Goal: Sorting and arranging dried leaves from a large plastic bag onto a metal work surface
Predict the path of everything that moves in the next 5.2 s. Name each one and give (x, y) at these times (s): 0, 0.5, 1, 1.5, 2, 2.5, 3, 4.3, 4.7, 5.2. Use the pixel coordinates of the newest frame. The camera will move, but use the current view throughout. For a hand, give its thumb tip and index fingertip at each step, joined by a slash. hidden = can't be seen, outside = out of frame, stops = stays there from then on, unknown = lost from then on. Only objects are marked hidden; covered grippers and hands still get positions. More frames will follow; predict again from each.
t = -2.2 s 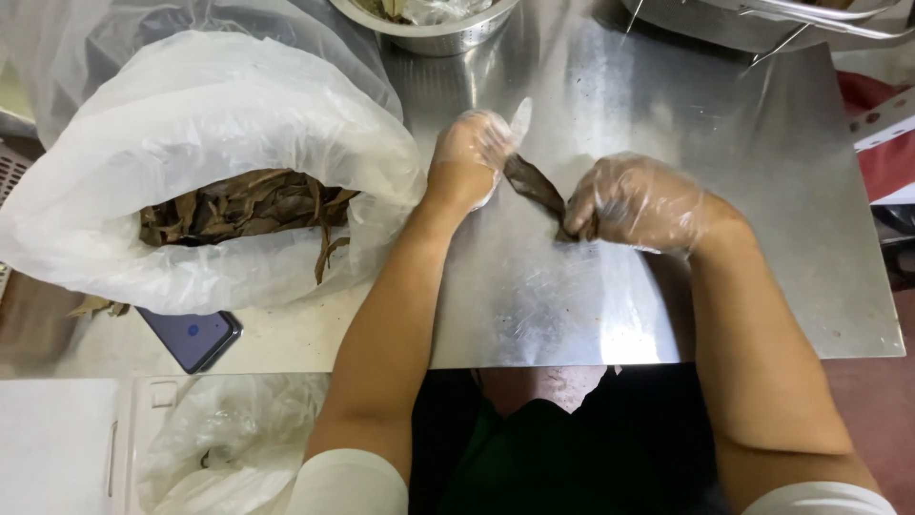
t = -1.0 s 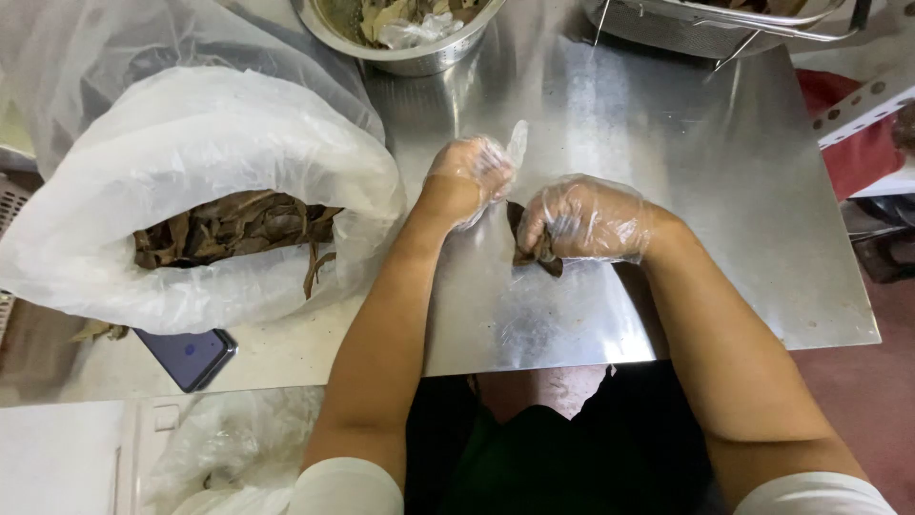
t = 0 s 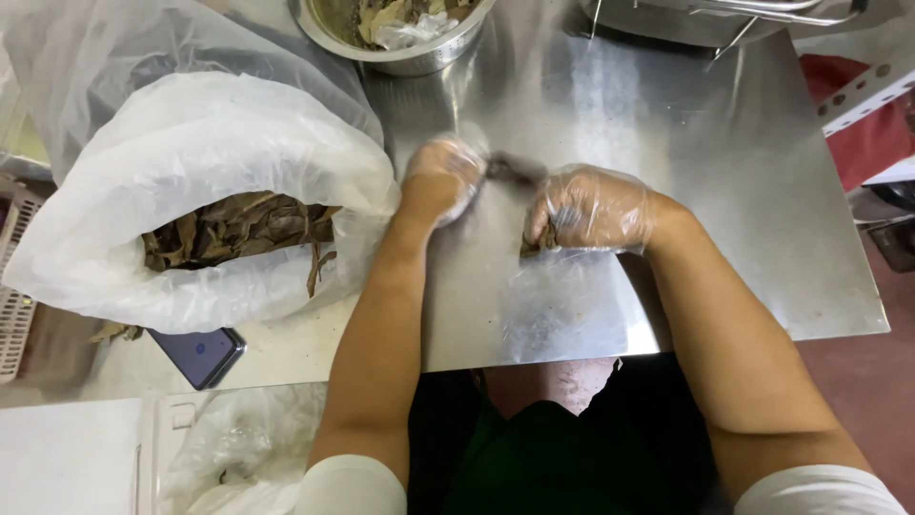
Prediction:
crumpled brown leaf-like wad: (536, 240) (580, 195) (568, 204) (586, 197) (589, 192) (580, 194) (578, 194) (562, 158) (533, 195) (534, 189)
narrow dark brown dried leaf: (516, 169) (550, 61) hidden hidden hidden hidden hidden hidden hidden hidden
long olive-brown dried leaf: hidden hidden hidden hidden hidden hidden hidden (542, 177) (519, 172) (519, 172)
left hand: (485, 168)/(481, 173) (514, 96)/(508, 93) outside (422, 305)/(419, 315) (257, 304)/(263, 315) (306, 194)/(298, 186) (210, 211)/(186, 213) (532, 170)/(526, 170) (505, 159)/(502, 141) (508, 170)/(506, 156)
right hand: (558, 236)/(531, 237) (593, 203)/(557, 179) (585, 207)/(549, 190) (619, 183)/(586, 179) (626, 187)/(588, 183) (594, 197)/(562, 172) (599, 206)/(561, 183) (563, 167)/(546, 134) (548, 203)/(526, 197) (535, 182)/(531, 174)

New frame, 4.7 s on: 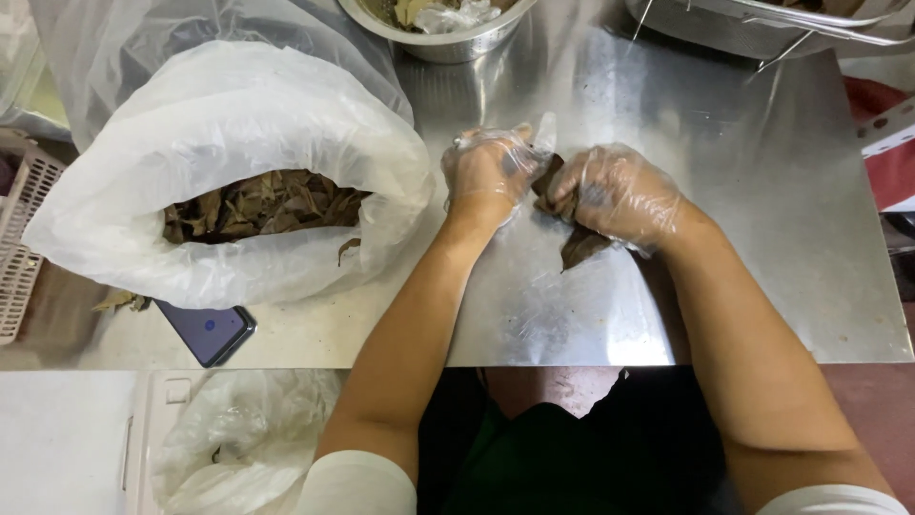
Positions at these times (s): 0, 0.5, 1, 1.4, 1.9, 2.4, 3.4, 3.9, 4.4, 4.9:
crumpled brown leaf-like wad: (562, 199) (560, 193) (579, 219) (562, 217) (589, 186) (589, 185) (566, 188) (588, 199) (566, 196) (639, 137)
long olive-brown dried leaf: (548, 175) (546, 174) (554, 195) (549, 188) (570, 200) (575, 199) (550, 184) (564, 181) (552, 193) (540, 145)
left hand: (533, 160)/(531, 142) (534, 171)/(533, 157) (539, 161)/(541, 152) (528, 178)/(537, 166) (549, 174)/(546, 164) (541, 178)/(556, 167) (546, 163)/(540, 167) (541, 172)/(540, 176) (547, 173)/(550, 173) (503, 146)/(497, 140)
right hand: (577, 209)/(554, 201) (562, 186)/(558, 178) (596, 222)/(573, 217) (575, 218)/(558, 220) (610, 196)/(592, 182) (607, 193)/(586, 175) (557, 179)/(555, 177) (600, 210)/(578, 202) (581, 203)/(560, 198) (640, 152)/(637, 116)

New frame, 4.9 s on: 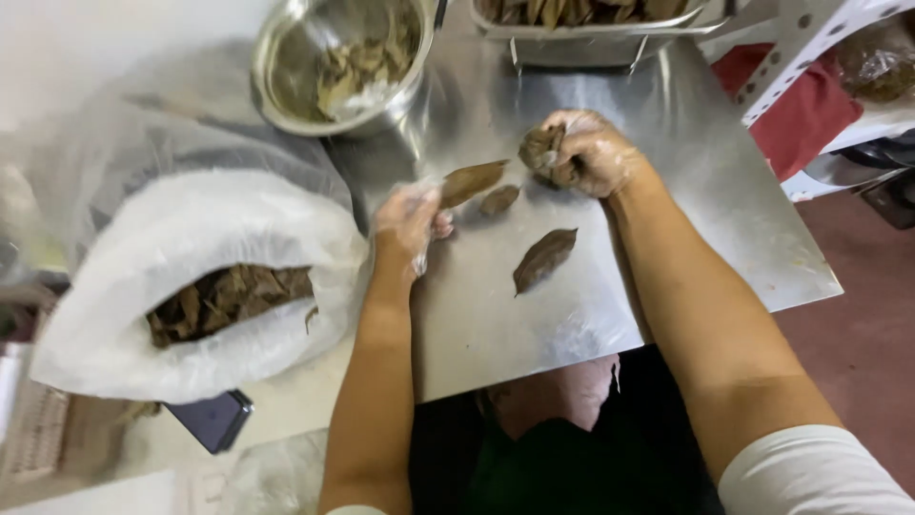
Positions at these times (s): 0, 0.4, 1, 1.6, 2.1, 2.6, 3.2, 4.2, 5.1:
crumpled brown leaf-like wad: (546, 154) (540, 168) (540, 171) (534, 170) (501, 200) (527, 178) (526, 178) (506, 196) (512, 192)
long olive-brown dried leaf: (470, 182) (554, 80) hidden hidden hidden hidden hidden hidden hidden
small oval dried leaf: (499, 200) (499, 200) (499, 200) (513, 194) (517, 194) (521, 194) (520, 198) hidden hidden
left hand: (437, 191)/(433, 186) (514, 96)/(502, 78) (523, 108)/(513, 98) (503, 213)/(484, 208) (478, 200)/(487, 200) (485, 216)/(490, 211) (484, 217)/(480, 212) (503, 214)/(498, 213) (489, 221)/(490, 227)
right hand: (552, 167)/(539, 138) (544, 174)/(525, 149) (542, 177)/(523, 154) (543, 185)/(529, 153) (513, 194)/(492, 195) (533, 162)/(519, 175) (531, 170)/(522, 177) (514, 209)/(499, 188) (520, 205)/(502, 182)

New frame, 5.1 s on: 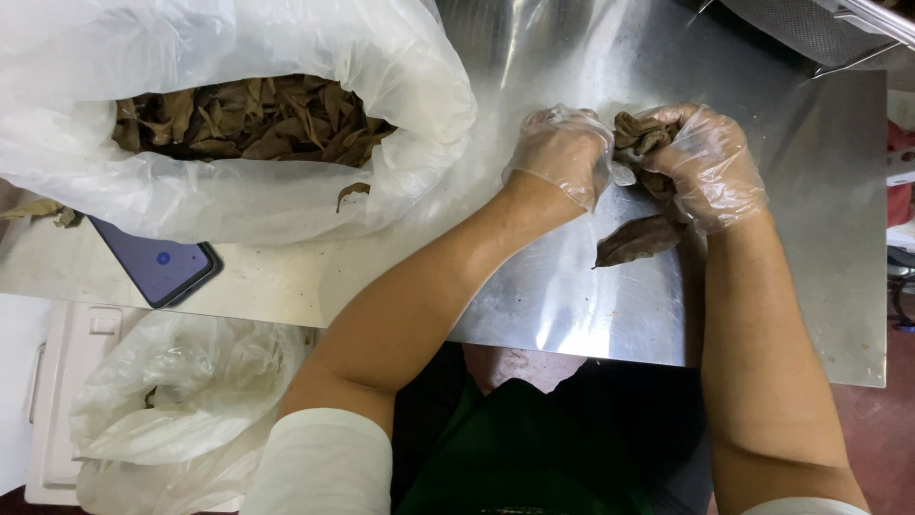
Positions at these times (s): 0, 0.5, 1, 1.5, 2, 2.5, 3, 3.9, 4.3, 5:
crumpled brown leaf-like wad: (643, 147) (642, 147) (643, 149) (641, 146) (640, 145) (639, 145) (638, 146) (636, 147) (637, 146) (705, 105)
broad dark brown dried leaf: (638, 240) (638, 240) (638, 240) (638, 240) (638, 240) (638, 240) (638, 240) (638, 240) (638, 240) (662, 220)
left hand: (589, 167)/(588, 175) (587, 166)/(592, 176) (591, 166)/(592, 171) (593, 172)/(592, 174) (610, 167)/(595, 166) (596, 164)/(593, 174) (593, 168)/(590, 171) (607, 175)/(594, 168) (612, 175)/(595, 171) (646, 255)/(634, 240)
right hand: (645, 166)/(638, 131) (643, 165)/(637, 132) (645, 168)/(634, 131) (639, 166)/(633, 130) (636, 163)/(635, 127) (640, 165)/(629, 125) (640, 166)/(631, 126) (637, 171)/(627, 129) (640, 172)/(627, 130) (695, 124)/(710, 78)

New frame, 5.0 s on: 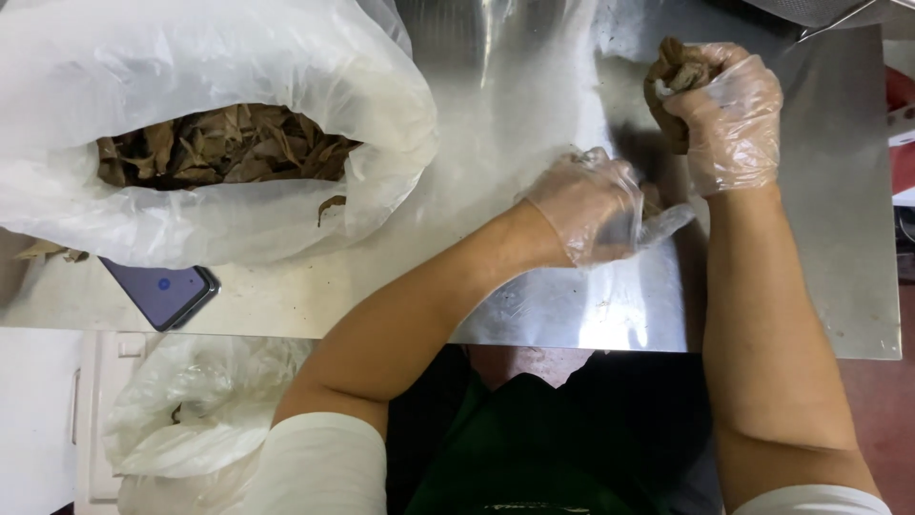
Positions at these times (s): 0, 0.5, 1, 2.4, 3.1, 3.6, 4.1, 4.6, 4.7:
crumpled brown leaf-like wad: (678, 83) (605, 134) (620, 122) (598, 108) (603, 99) (632, 69) (607, 98) (742, 79) (742, 61)
broad dark brown dried leaf: (648, 205) (622, 195) (594, 185) (575, 137) (579, 128) (586, 113) (583, 125) (583, 145) (583, 149)
left hand: (631, 241)/(619, 228) (581, 159)/(562, 163) (597, 163)/(573, 155) (547, 165)/(548, 169) (536, 168)/(544, 182) (526, 165)/(533, 188) (534, 181)/(545, 198) (566, 114)/(575, 116) (564, 109)/(574, 110)
right hand: (670, 104)/(681, 55) (611, 159)/(601, 129) (623, 147)/(611, 107) (607, 127)/(627, 125) (607, 100)/(592, 86) (662, 79)/(671, 77) (614, 99)/(618, 103) (711, 115)/(737, 82) (708, 95)/(712, 63)

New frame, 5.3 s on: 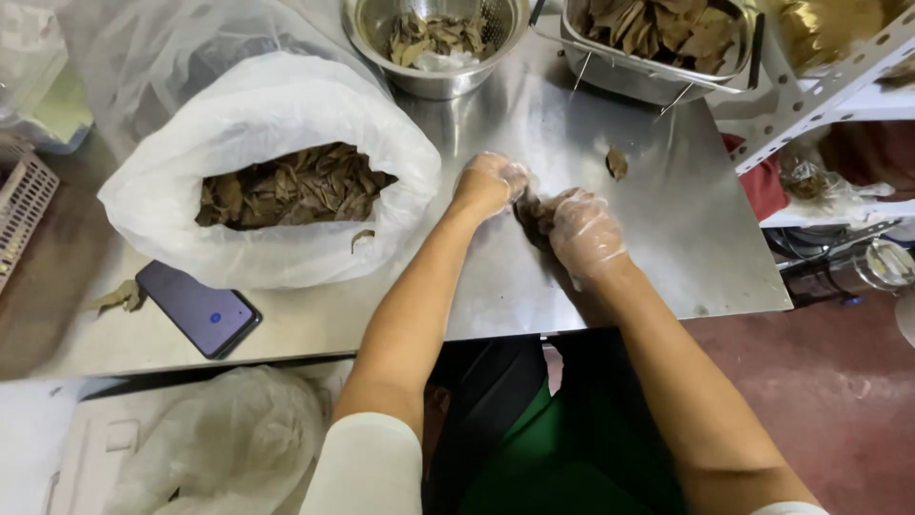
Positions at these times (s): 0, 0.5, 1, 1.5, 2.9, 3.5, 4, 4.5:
crumpled brown leaf-like wad: (550, 216) (535, 256) (555, 256) (626, 212) (626, 244) (596, 222) (582, 223) (578, 231)
broad dark brown dried leaf: (529, 215) (526, 224) (533, 218) (627, 14) hidden hidden hidden hidden
small oval dried leaf: (616, 163) (616, 163) (616, 163) (616, 163) (616, 163) (564, 231) stops
left hand: (532, 185)/(526, 183) (530, 186)/(528, 184) (533, 190)/(524, 177) (588, 30)/(578, 24) (540, 217)/(543, 202) (562, 219)/(559, 214) (560, 209)/(556, 208) (560, 206)/(556, 208)
right hand: (555, 218)/(556, 216) (545, 257)/(533, 257) (556, 258)/(548, 251) (633, 216)/(618, 188) (608, 246)/(605, 227) (604, 212)/(601, 210) (586, 233)/(576, 231) (586, 230)/(590, 241)

